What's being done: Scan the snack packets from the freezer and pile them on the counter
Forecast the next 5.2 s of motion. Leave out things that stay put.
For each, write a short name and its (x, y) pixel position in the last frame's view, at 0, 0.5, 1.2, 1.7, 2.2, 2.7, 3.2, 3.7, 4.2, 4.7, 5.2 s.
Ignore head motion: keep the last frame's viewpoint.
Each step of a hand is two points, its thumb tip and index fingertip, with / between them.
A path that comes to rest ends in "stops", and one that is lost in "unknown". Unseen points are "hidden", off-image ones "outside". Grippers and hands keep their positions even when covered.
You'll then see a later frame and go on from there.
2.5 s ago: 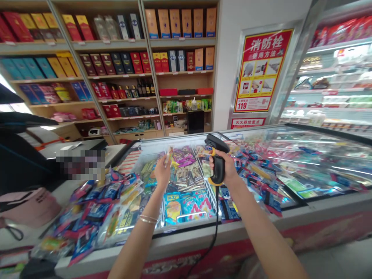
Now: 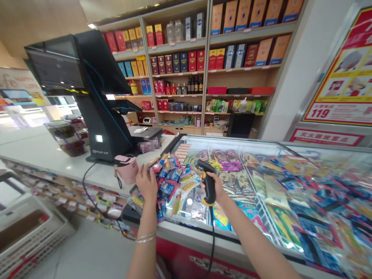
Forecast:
black and yellow barcode scanner: (209, 181) (208, 181) (209, 182) (248, 183) outside outside outside (329, 193) (279, 179) (279, 179) (264, 175)
clear yellow snack packet: (151, 164) (150, 165) (152, 164) (170, 159) hidden hidden hidden hidden hidden hidden hidden
blue and pink snack packet: hidden hidden hidden hidden hidden (287, 181) (281, 175) (228, 159) (218, 156) stops
left hand: (151, 168)/(148, 162) (152, 170)/(149, 164) (151, 171)/(150, 166) (166, 154)/(166, 149) (273, 168)/(271, 165) (290, 189)/(281, 172) (282, 183)/(277, 171) (232, 165)/(229, 155) (221, 162)/(217, 152) stops
right hand: (207, 172)/(203, 177) (206, 173)/(203, 178) (207, 173)/(203, 178) (240, 175)/(239, 174) (360, 196)/(362, 199) (359, 207)/(362, 212) (361, 205)/(369, 213) (310, 180)/(313, 183) (269, 178)/(274, 184) (269, 179)/(273, 186) unknown

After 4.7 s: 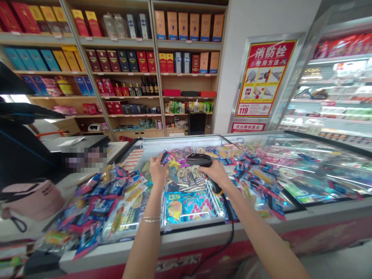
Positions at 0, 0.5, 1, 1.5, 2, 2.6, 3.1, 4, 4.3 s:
black and yellow barcode scanner: (205, 167) (194, 166) (180, 166) (163, 176) (162, 179) (164, 177) (201, 166) (265, 171) (263, 172)
blue and pink snack packet: (164, 157) (164, 157) (108, 161) (99, 179) (91, 184) (90, 181) hidden hidden hidden
left hand: (166, 163)/(163, 154) (166, 162)/(163, 153) (111, 164)/(102, 156) (101, 180)/(92, 174) (96, 182)/(81, 177) (91, 180)/(82, 176) (153, 160)/(153, 155) (236, 176)/(233, 168) (235, 177)/(234, 174)

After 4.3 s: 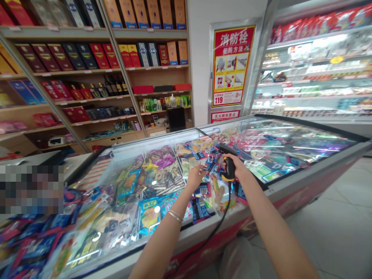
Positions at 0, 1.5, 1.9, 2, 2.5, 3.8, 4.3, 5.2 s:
black and yellow barcode scanner: (230, 162) (152, 177) (154, 177) (153, 178) (154, 178) (108, 203) stops
blue and pink snack packet: (208, 166) (120, 173) (122, 173) (122, 173) (122, 174) (19, 228) (21, 224) (18, 233)
left hand: (206, 172)/(206, 168) (110, 174)/(115, 172) (111, 174)/(115, 173) (112, 174)/(115, 173) (113, 174)/(116, 172) (5, 237)/(13, 230) (7, 229)/(15, 222) outside/(8, 236)
right hand: (223, 155)/(224, 157) (144, 177)/(147, 178) (148, 179)/(151, 180) (147, 180)/(150, 181) (147, 177)/(148, 179) (98, 199)/(100, 202) (101, 197)/(101, 198) (100, 196)/(101, 199)

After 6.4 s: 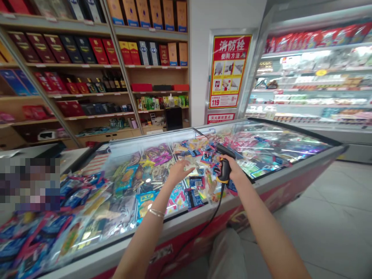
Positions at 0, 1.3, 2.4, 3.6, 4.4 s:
black and yellow barcode scanner: (225, 162) (205, 156) (157, 166) (121, 187) (123, 188)
blue and pink snack packet: hidden (155, 157) (129, 160) (31, 206) (35, 211)
left hand: (193, 168)/(191, 165) (156, 160)/(154, 154) (130, 166)/(129, 156) (39, 203)/(34, 197) (36, 205)/(37, 200)
right hand: (220, 156)/(221, 159) (198, 149)/(199, 151) (153, 170)/(156, 171) (112, 183)/(115, 185) (113, 183)/(115, 184)

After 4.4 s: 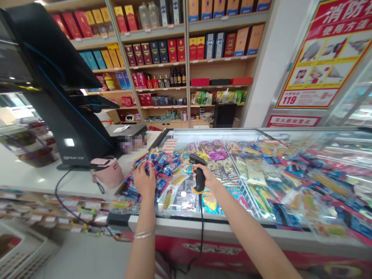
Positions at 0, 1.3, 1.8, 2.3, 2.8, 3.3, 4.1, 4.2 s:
black and yellow barcode scanner: (199, 172) (355, 179) (349, 185) (362, 173) (269, 162) (231, 168) stops
blue and pink snack packet: hidden (300, 162) (291, 166) (273, 152) (207, 147) (193, 152) stops
left hand: (149, 165)/(147, 161) (301, 163)/(298, 156) (298, 177)/(296, 168) (273, 152)/(273, 150) (206, 144)/(206, 144) (192, 148)/(189, 157) (194, 148)/(191, 156) (192, 147)/(191, 153)
right hand: (192, 165)/(194, 167) (338, 168)/(346, 171) (336, 173)/(343, 177) (346, 161)/(352, 164) (257, 155)/(260, 155) (222, 166)/(224, 166) (223, 165)/(226, 164) (223, 163)/(226, 162)

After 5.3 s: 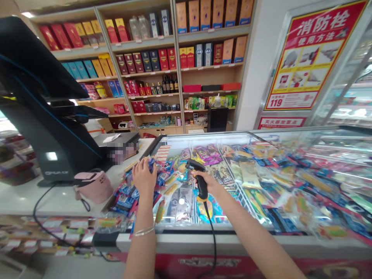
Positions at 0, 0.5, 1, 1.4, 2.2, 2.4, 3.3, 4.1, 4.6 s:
black and yellow barcode scanner: (199, 177) (199, 180) (228, 168) (309, 162) (316, 173) (314, 173) (315, 163) (221, 175) (222, 177)
clear yellow snack packet: hidden hidden hidden hidden (256, 150) (256, 149) hidden (192, 159) (193, 161)
left hand: (154, 165)/(149, 158) (152, 165)/(149, 159) (158, 155)/(155, 151) (221, 149)/(218, 145) unknown
right hand: (192, 173)/(193, 174) (191, 175)/(193, 176) (219, 163)/(221, 164) (297, 152)/(299, 153) (312, 162)/(307, 167) (310, 164)/(307, 167) (307, 154)/(307, 156) (214, 167)/(215, 170) (215, 168)/(216, 172)

